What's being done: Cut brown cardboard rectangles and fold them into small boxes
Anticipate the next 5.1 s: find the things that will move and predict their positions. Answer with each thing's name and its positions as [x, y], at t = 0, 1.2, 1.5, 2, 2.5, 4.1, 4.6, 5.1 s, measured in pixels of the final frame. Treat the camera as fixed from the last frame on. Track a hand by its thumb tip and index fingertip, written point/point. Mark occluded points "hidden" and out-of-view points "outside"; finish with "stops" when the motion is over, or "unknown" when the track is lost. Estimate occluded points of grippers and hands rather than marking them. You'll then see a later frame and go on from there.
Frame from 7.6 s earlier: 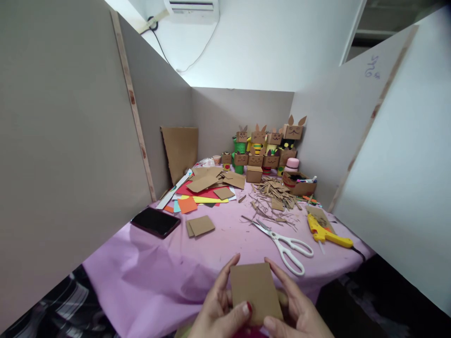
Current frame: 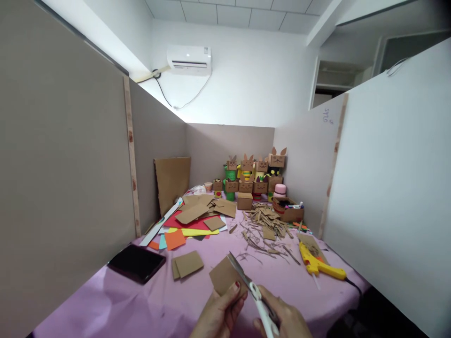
white-handled scissors: [255, 293] [256, 295] [255, 289] [267, 280] [266, 284] [266, 289] stops
stack of brown cardboard rectangles: [226, 279] [232, 293] [232, 287] [233, 291] [233, 305] [248, 335] outside [194, 272]
left hand: [241, 285]/[234, 275] [236, 277]/[233, 269] [237, 275]/[233, 269] [237, 279]/[230, 272] [237, 293]/[232, 284] [230, 311]/[237, 293] outside/[237, 304] [194, 266]/[191, 260]
right hand: [258, 320]/[252, 288] [265, 327]/[255, 290] [265, 319]/[252, 289] [275, 298]/[269, 274] [284, 302]/[273, 302] unknown

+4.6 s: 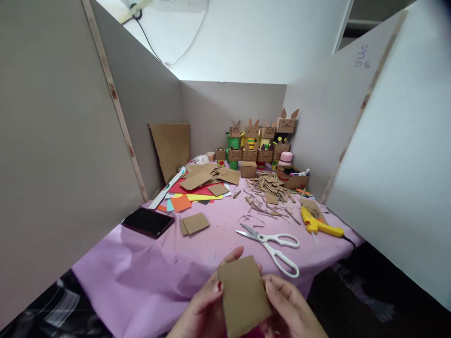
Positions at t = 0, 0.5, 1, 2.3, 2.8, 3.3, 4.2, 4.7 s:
stack of brown cardboard rectangles: [244, 295] [197, 230] [189, 233] [227, 243] [225, 240] [223, 244] [227, 243] [228, 239]
left hand: [221, 287]/[238, 255] [196, 225]/[194, 220] [180, 225]/[183, 226] [216, 232]/[222, 234] [215, 233]/[219, 234] [221, 241]/[223, 240] [222, 231]/[226, 225] [223, 231]/[223, 223]
right hand: [262, 282]/[259, 300] [244, 276]/[242, 278] [200, 221]/[204, 222] unknown

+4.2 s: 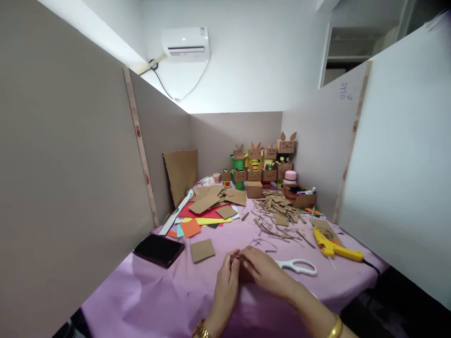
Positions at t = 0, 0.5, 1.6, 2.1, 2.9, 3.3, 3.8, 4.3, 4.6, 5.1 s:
stack of brown cardboard rectangles: [243, 269] [244, 265] [247, 265] [245, 263] [246, 263] [245, 267] [249, 264] [251, 265] [251, 263] [247, 265]
left hand: [237, 255]/[240, 250] [238, 255]/[237, 247] [237, 253]/[245, 253] [249, 265]/[244, 256] [250, 266]/[244, 257] [247, 267]/[243, 258] [247, 270]/[245, 255] [246, 269]/[244, 260] [250, 270]/[248, 259] [246, 268]/[244, 257]
right hand: [243, 262]/[237, 260] [247, 251]/[243, 243] [253, 250]/[246, 252] [262, 246]/[249, 243] [255, 250]/[245, 245] [254, 253]/[246, 251] [257, 250]/[252, 259] [242, 247]/[251, 255] [261, 230]/[251, 240] [256, 249]/[251, 252]

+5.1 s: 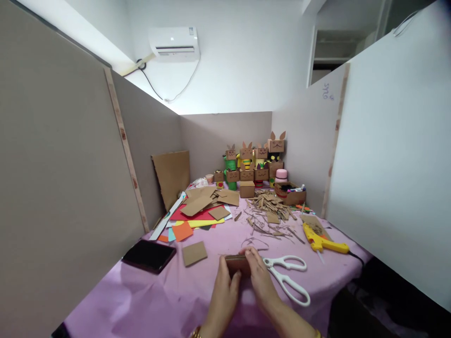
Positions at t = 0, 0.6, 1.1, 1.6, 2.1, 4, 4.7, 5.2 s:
stack of brown cardboard rectangles: [238, 266] [239, 263] [240, 266] [240, 267] [239, 268] hidden [213, 260] [234, 267]
brown cardboard rectangle: hidden hidden hidden hidden hidden [237, 255] [240, 246] [242, 246]
right hand: [247, 249]/[242, 253] [255, 245]/[239, 244] [248, 250]/[240, 249] [248, 252]/[239, 254] [240, 256]/[236, 259] [242, 240]/[244, 250] [246, 229]/[247, 232] [243, 256]/[237, 248]

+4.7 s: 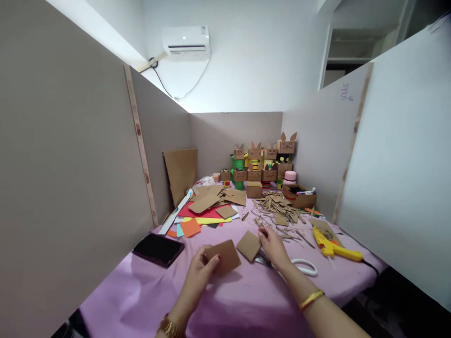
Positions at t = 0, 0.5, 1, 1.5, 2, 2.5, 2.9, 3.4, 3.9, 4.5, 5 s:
stack of brown cardboard rectangles: [223, 258] [243, 267] [247, 270] [248, 273] [247, 272] [245, 271] [245, 270] [244, 270] [243, 269] [241, 266] [242, 265]
left hand: [219, 254]/[218, 253] [241, 267]/[233, 251] [236, 261]/[239, 258] [236, 259]/[240, 256] [237, 262]/[239, 261] [257, 276]/[226, 255] [254, 285]/[247, 258] [253, 295]/[253, 256] [252, 292]/[245, 252] [235, 283]/[238, 264] [237, 273]/[233, 254]
right hand: [255, 230]/[255, 232] [253, 257]/[247, 248] [253, 258]/[246, 260] [253, 258]/[245, 254] [252, 260]/[245, 262] [254, 262]/[242, 259] [258, 257]/[243, 261] [246, 288]/[243, 249] [240, 289]/[238, 250] [251, 270]/[245, 258] [253, 254]/[245, 256]

